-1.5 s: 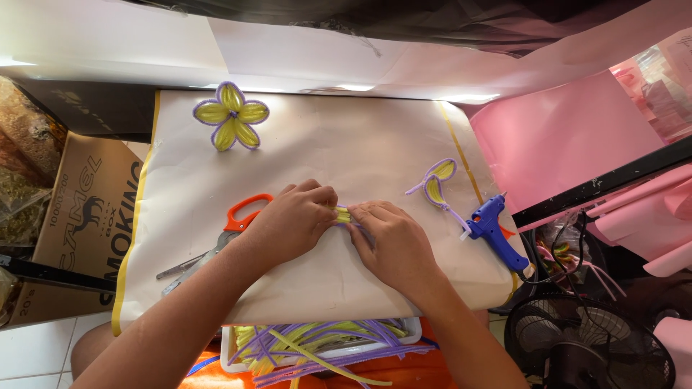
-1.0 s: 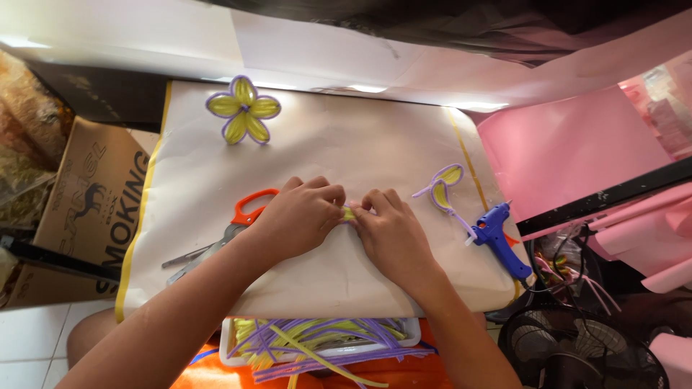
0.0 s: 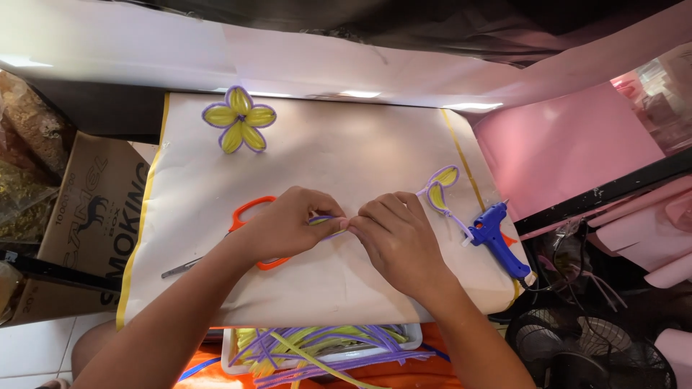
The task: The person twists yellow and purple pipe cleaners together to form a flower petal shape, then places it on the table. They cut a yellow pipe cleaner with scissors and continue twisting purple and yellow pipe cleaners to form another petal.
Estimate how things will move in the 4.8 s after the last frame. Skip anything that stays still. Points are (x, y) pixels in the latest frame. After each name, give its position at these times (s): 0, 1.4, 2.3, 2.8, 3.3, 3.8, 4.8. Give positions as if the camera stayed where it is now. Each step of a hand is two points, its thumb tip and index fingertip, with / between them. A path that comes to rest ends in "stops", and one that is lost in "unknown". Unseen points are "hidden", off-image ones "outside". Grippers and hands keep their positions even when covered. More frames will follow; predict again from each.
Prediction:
yellow and purple pipe cleaner petal: (333, 221) (352, 252) (332, 189) (350, 250) (331, 199) (345, 235) (348, 216)
left hand: (342, 223)/(347, 229) (349, 257)/(338, 271) (329, 193)/(343, 194) (349, 254)/(360, 259) (334, 201)/(346, 196) (345, 242)/(355, 247) (336, 221)/(349, 223)
right hand: (351, 225)/(353, 225) (351, 233)/(351, 240) (338, 204)/(338, 200) (356, 234)/(353, 242) (340, 202)/(348, 205) (347, 230)/(352, 228) (350, 213)/(347, 213)

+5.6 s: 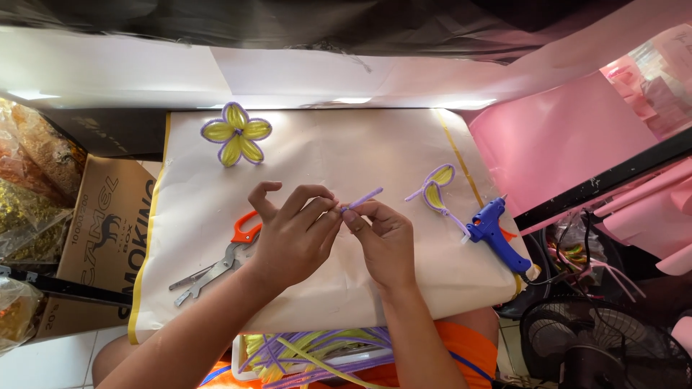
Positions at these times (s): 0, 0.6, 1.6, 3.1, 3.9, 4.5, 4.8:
yellow and purple pipe cleaner petal: (346, 209) (358, 225) (359, 208) (351, 187) (334, 186) (441, 193) (441, 193)
left hand: (340, 208)/(337, 213) (356, 231)/(365, 233) (330, 204)/(343, 206) (341, 206)/(334, 231) (334, 196)/(335, 217) (360, 227)/(372, 239) (330, 204)/(340, 205)
right hand: (346, 212)/(346, 215) (355, 228)/(359, 227) (351, 207)/(353, 213) (341, 194)/(335, 188) (336, 181)/(336, 174) (452, 189)/(445, 186) (428, 182)/(416, 179)

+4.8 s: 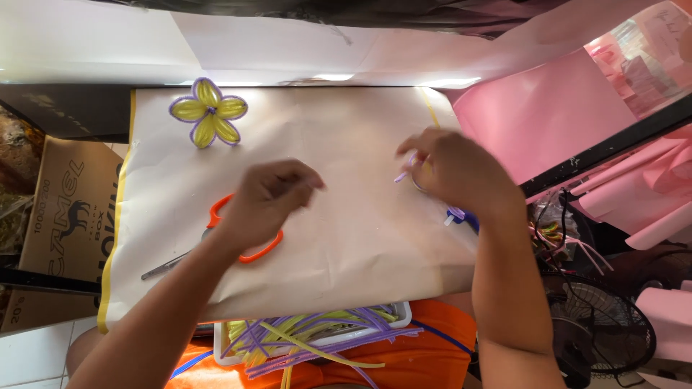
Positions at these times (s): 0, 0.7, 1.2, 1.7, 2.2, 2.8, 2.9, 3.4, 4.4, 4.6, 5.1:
bunch of purple pipe cleaners: (333, 346) (333, 346) (349, 346) (374, 250) (332, 303) (338, 297) (328, 327) hidden hidden hidden hidden
left hand: (310, 184)/(321, 185) (286, 165)/(287, 168) (284, 170)/(286, 175) (286, 175)/(282, 185) (286, 179)/(282, 187) (289, 181)/(289, 189) (290, 179)/(289, 187) (294, 180)/(288, 193) (287, 184)/(284, 193) (287, 181)/(278, 193) (280, 184)/(275, 194)
right hand: (411, 161)/(399, 158) (313, 355)/(314, 354) (352, 310)/(357, 311) (394, 252)/(395, 248) (349, 302)/(351, 302) (355, 303)/(348, 296) (353, 331)/(346, 323) (349, 311)/(337, 298) (360, 309)/(344, 307) (361, 310)/(351, 312) (400, 305)/(386, 299)

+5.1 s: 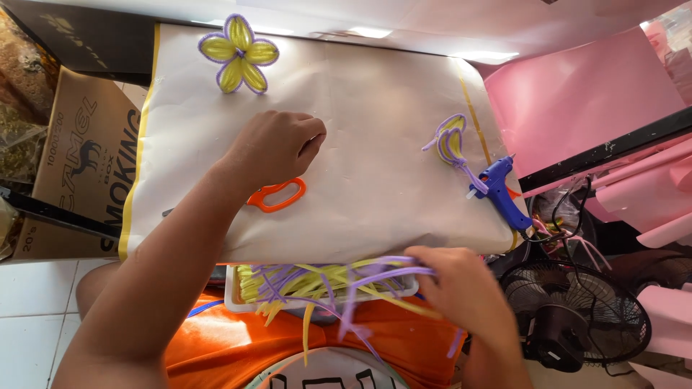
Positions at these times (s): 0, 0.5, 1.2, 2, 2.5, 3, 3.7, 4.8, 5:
yellow pipe cleaner: hidden (382, 213) (355, 135) stops
purple pipe cleaner: (416, 271) (483, 227) (437, 121) (397, 176) (380, 157) (371, 147) stops
purple pipe cleaner: (384, 261) (446, 210) (416, 148) (416, 148) (394, 109) (337, 274) hidden hidden hidden
left hand: (308, 138)/(301, 149) (316, 140)/(312, 149) (313, 137)/(308, 143) (324, 132)/(334, 135) (305, 117)/(300, 113) (313, 105)/(306, 109) (310, 311)/(285, 322) (274, 271)/(284, 257) (263, 277)/(263, 285)
right hand: (417, 271)/(402, 264) (463, 222)/(455, 206) (411, 132)/(400, 121) (351, 148)/(351, 133) (398, 115)/(400, 113) (371, 262)/(353, 260) (339, 251)/(333, 234) (357, 261)/(362, 262) (353, 254)/(361, 252)

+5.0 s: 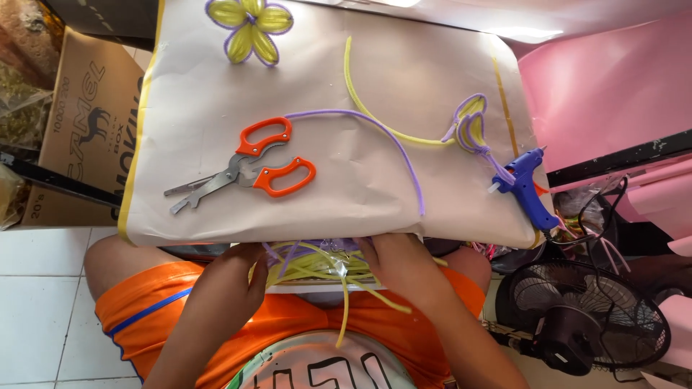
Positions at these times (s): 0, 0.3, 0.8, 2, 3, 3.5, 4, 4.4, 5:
yellow pipe cleaner: hidden (348, 286) (379, 272) (339, 250) (355, 222) (358, 229) (386, 244) (404, 194) (399, 199)
left hand: (266, 260)/(265, 267) (312, 290)/(322, 282) (322, 257)/(317, 255) (311, 175)/(332, 205) (348, 228)/(338, 245) (340, 232)/(333, 241) (385, 211)/(420, 200) (349, 213)/(359, 220) (365, 232)/(351, 254)
right hand: (360, 241)/(368, 240) (335, 294)/(357, 282) (424, 283)/(419, 282) (420, 275)/(412, 256) (362, 196)/(353, 178) (356, 197)/(347, 197) (389, 193)/(369, 201) (448, 166)/(434, 161) (437, 161)/(423, 159)

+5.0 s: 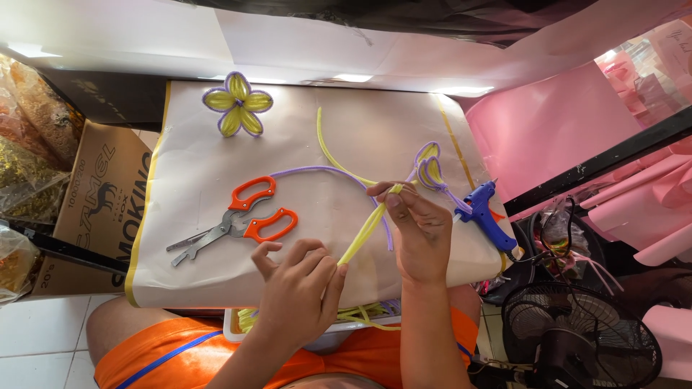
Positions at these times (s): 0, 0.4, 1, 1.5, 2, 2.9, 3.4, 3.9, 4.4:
orange-handled scissors: (231, 224) (231, 224) (231, 224) (231, 224) (231, 224) (328, 243) (318, 298) (325, 299) (328, 304)
yellow pipe cleaner: (363, 232) (345, 220) (337, 233) (357, 230) (248, 222) (191, 201) (209, 198) (223, 203) (248, 216)
left hand: (339, 264)/(329, 284) (332, 232)/(344, 256) (333, 246)/(332, 265) (345, 271)/(328, 306) (259, 228)/(275, 266) (198, 196)/(202, 186) (227, 187)/(232, 188) (240, 194)/(244, 196) (262, 204)/(267, 208)
right hand: (388, 199)/(378, 198) (339, 222)/(346, 259) (339, 225)/(332, 234) (374, 194)/(363, 194) (270, 196)/(251, 204) (357, 271)/(347, 238) (348, 362)/(319, 290) (347, 357)/(328, 293) (354, 358)/(324, 293)

